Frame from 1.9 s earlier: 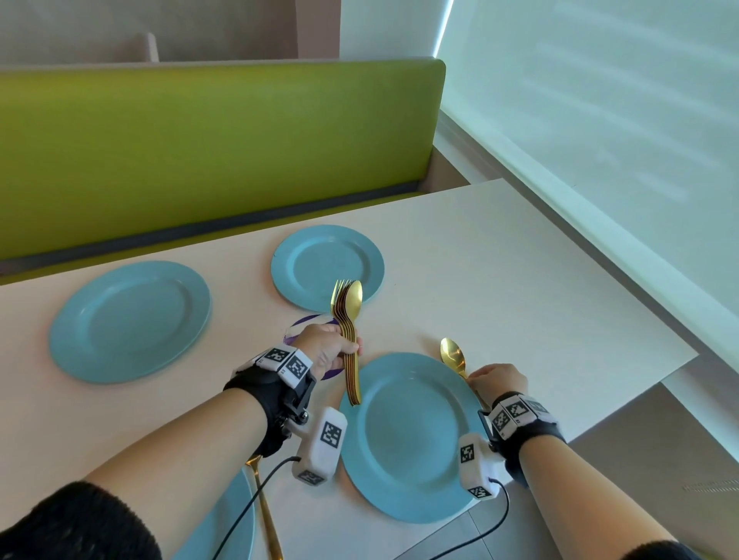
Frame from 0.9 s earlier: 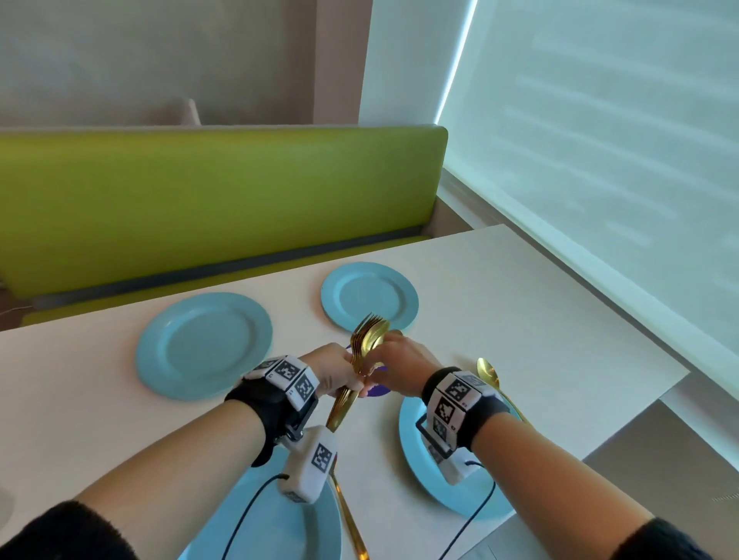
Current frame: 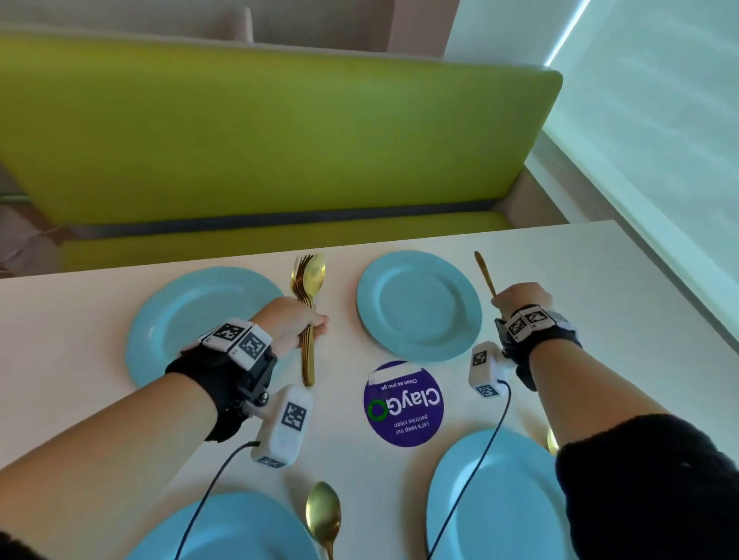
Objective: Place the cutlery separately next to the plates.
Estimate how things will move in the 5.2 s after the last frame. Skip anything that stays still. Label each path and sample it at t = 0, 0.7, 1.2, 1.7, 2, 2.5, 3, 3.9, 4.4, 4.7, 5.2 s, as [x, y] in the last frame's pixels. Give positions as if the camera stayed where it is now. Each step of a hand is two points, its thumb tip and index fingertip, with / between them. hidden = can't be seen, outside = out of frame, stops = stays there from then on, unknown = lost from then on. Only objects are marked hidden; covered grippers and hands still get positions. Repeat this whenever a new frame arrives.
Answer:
bunch of gold forks and spoons: [307, 314] [332, 308] [326, 314] [310, 332] [282, 340] [204, 310] [218, 312] [241, 318] [253, 322] [235, 310] [253, 313]
gold spoon: [494, 291] [474, 284] [467, 271] [481, 296] stops
gold spoon: hidden hidden [338, 312] [312, 353] [292, 361] [316, 322] [300, 321] [294, 323] stops
gold fork: hidden hidden hidden hidden hidden hidden hidden [252, 339] [273, 343] [346, 315] [342, 318]
left hand: [320, 322]/[319, 317] [338, 317]/[341, 309] [328, 325]/[338, 313] [325, 339]/[329, 336] [296, 348]/[297, 343] [211, 313]/[218, 305] [229, 315]/[228, 307] [258, 337]/[258, 325] [276, 319]/[273, 334] [254, 298]/[254, 308] [273, 305]/[274, 316]
right hand: [494, 301]/[504, 308] [488, 301]/[487, 310] [462, 272]/[457, 274] [328, 329]/[323, 325] [313, 347]/[311, 349] [322, 319]/[329, 324] [305, 324]/[311, 332] [261, 314]/[257, 308] [294, 328]/[293, 329] [346, 313]/[355, 321] [354, 325]/[353, 327]

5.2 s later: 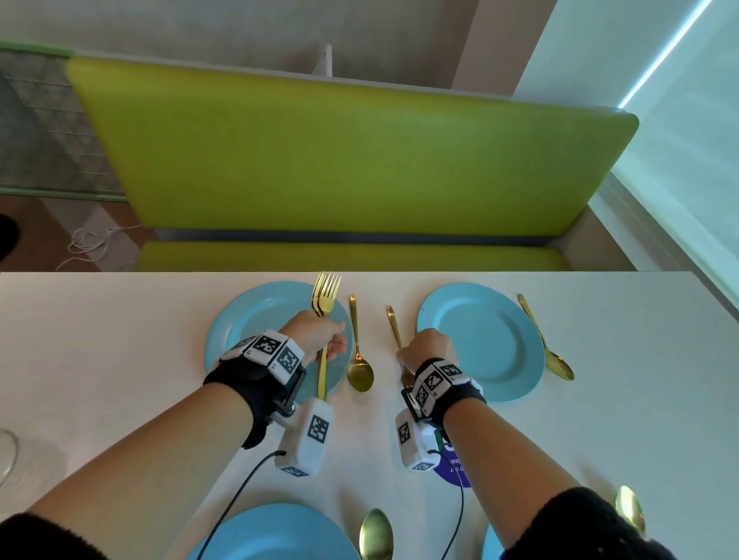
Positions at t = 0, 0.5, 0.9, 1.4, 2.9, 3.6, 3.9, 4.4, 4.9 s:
bunch of gold forks and spoons: [323, 330] [320, 336] [324, 349] [221, 415] [75, 346] [97, 358] [99, 366] [124, 497] hidden
gold fork: hidden hidden hidden [235, 436] [187, 365] [198, 350] stops
left hand: [343, 325]/[343, 336] [340, 327]/[341, 339] [327, 358]/[336, 353] [233, 449]/[237, 424] [79, 348]/[83, 337] [106, 353]/[110, 348] [109, 352]/[111, 358] [134, 485]/[151, 492] [227, 499]/[237, 511]
right hand: [413, 353]/[411, 355] [414, 342]/[433, 335] [397, 334]/[413, 330] [252, 426]/[253, 416] [188, 371]/[199, 373] [193, 344]/[232, 344] [152, 337]/[183, 351] [124, 500]/[117, 510] outside

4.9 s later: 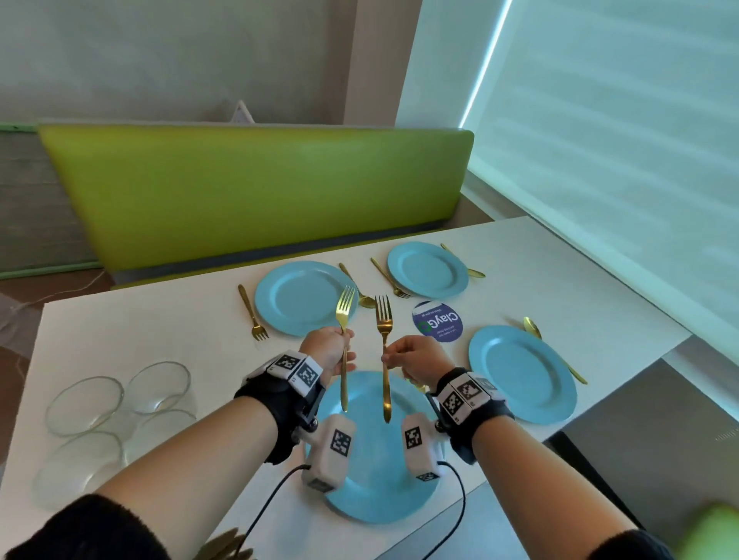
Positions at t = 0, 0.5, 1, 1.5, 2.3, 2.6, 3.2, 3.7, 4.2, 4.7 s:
gold fork: [385, 356] [467, 381] [465, 386] [471, 382] [476, 388] stops
gold fork: [344, 346] [420, 347] [441, 353] [441, 360] [379, 414] [294, 495] [238, 521] [253, 515] [227, 543] [227, 543]
bunch of gold knives: [225, 547] [225, 547] [225, 547] [225, 547] [225, 547] [225, 547] [225, 547] [225, 547] outside [191, 539]
left hand: [346, 334]/[356, 335] [387, 346]/[397, 345] [401, 348]/[410, 347] [400, 354]/[409, 355] [361, 383]/[372, 394] [293, 421]/[293, 434] [245, 468]/[250, 469] [219, 512]/[217, 515] outside outside
right hand: [382, 359]/[388, 360] [467, 387]/[466, 389] [474, 391]/[473, 389] [475, 389]/[484, 383] [362, 400]/[367, 415] [314, 463]/[316, 475] [298, 487]/[305, 482] [308, 474]/[330, 463] [279, 492]/[304, 484] [265, 523]/[280, 519]

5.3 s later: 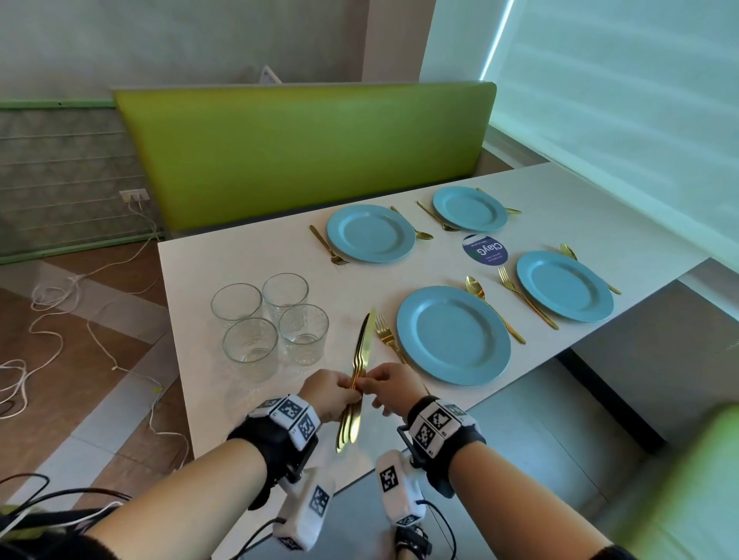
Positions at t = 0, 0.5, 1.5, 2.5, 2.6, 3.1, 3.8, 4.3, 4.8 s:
bunch of gold knives: [357, 379] [346, 356] [351, 344] [382, 331] [397, 331] [456, 293] [483, 261] [492, 256] [481, 256]
gold knife: hidden hidden hidden hidden hidden [463, 303] [507, 303] stops
left hand: [358, 395]/[363, 395] [348, 369]/[350, 371] [355, 360]/[358, 362] [389, 347]/[387, 350] [404, 347]/[401, 349] [453, 318]/[457, 317] [471, 283]/[478, 282] [480, 277]/[486, 277] [475, 276]/[476, 278]
right hand: [358, 379]/[362, 386] [382, 375]/[388, 376] [395, 361]/[395, 363] [405, 332]/[409, 344] [398, 331]/[402, 345] [463, 308]/[468, 315] [517, 306]/[515, 310] [522, 300]/[517, 304] [520, 302]/[518, 305]

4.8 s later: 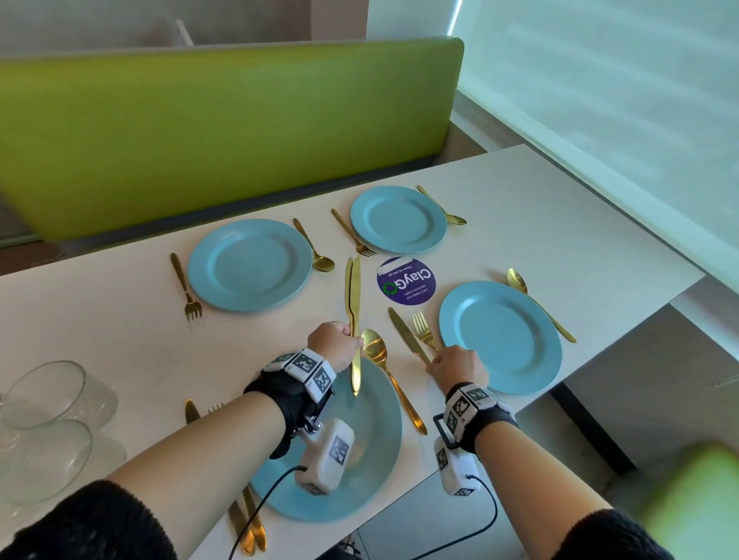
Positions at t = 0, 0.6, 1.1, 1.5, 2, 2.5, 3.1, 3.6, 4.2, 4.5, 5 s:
gold knife: hidden [340, 314] [335, 266] [344, 232] [338, 231] [336, 228] [343, 242] stops
gold knife: hidden [319, 310] [267, 265] [238, 256] [240, 256] [241, 260] [240, 277] [174, 320] [176, 311] [184, 307] [174, 290]
left hand: [363, 338]/[364, 342] [331, 330]/[327, 325] [271, 250]/[278, 268] [245, 246]/[250, 255] [246, 246]/[249, 254] [247, 252]/[252, 259] [235, 289]/[238, 287] [167, 315]/[152, 322] [73, 279]/[83, 282] [71, 282]/[76, 284] [72, 278]/[69, 278]
right hand: [434, 364]/[434, 364] [341, 331]/[331, 326] [342, 266]/[341, 268] [348, 241]/[356, 241] [349, 234]/[351, 239] [349, 230]/[351, 237] [253, 270]/[242, 265] [176, 321]/[179, 324] [165, 308]/[184, 308] [177, 303]/[192, 302] [176, 281]/[182, 285]

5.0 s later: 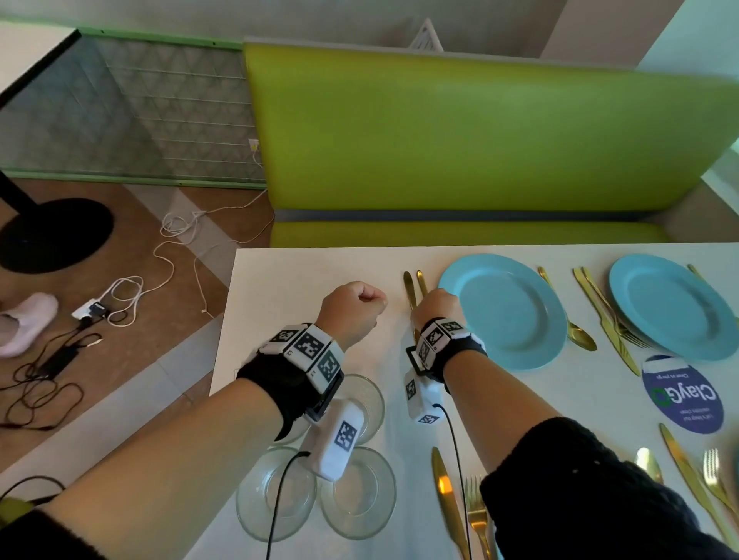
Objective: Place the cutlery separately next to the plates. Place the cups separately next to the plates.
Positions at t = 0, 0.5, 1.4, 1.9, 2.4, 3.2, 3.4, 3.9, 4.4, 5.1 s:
gold knife: [415, 312] [415, 319] [420, 328] stops
clear drinking glass: [276, 494] [276, 494] [276, 494] [276, 494] [280, 486] [573, 421] [640, 382] [684, 363] [703, 377] [714, 392]
clear drinking glass: [357, 492] [357, 492] [357, 492] [357, 492] [360, 485] [676, 408] outside outside outside outside
left hand: [385, 296]/[389, 298] [383, 301]/[389, 302] outside [315, 540]/[254, 464] [311, 530]/[270, 451] [592, 475]/[548, 383] [664, 429]/[608, 354] [709, 402]/[652, 339] [728, 418]/[673, 358] [727, 433]/[682, 370]
right hand: [429, 308]/[427, 311] [432, 319]/[433, 323] [470, 515]/[470, 500] [367, 553]/[408, 458] [328, 525]/[380, 454] [633, 432]/[685, 406] [729, 407]/outside outside outside outside

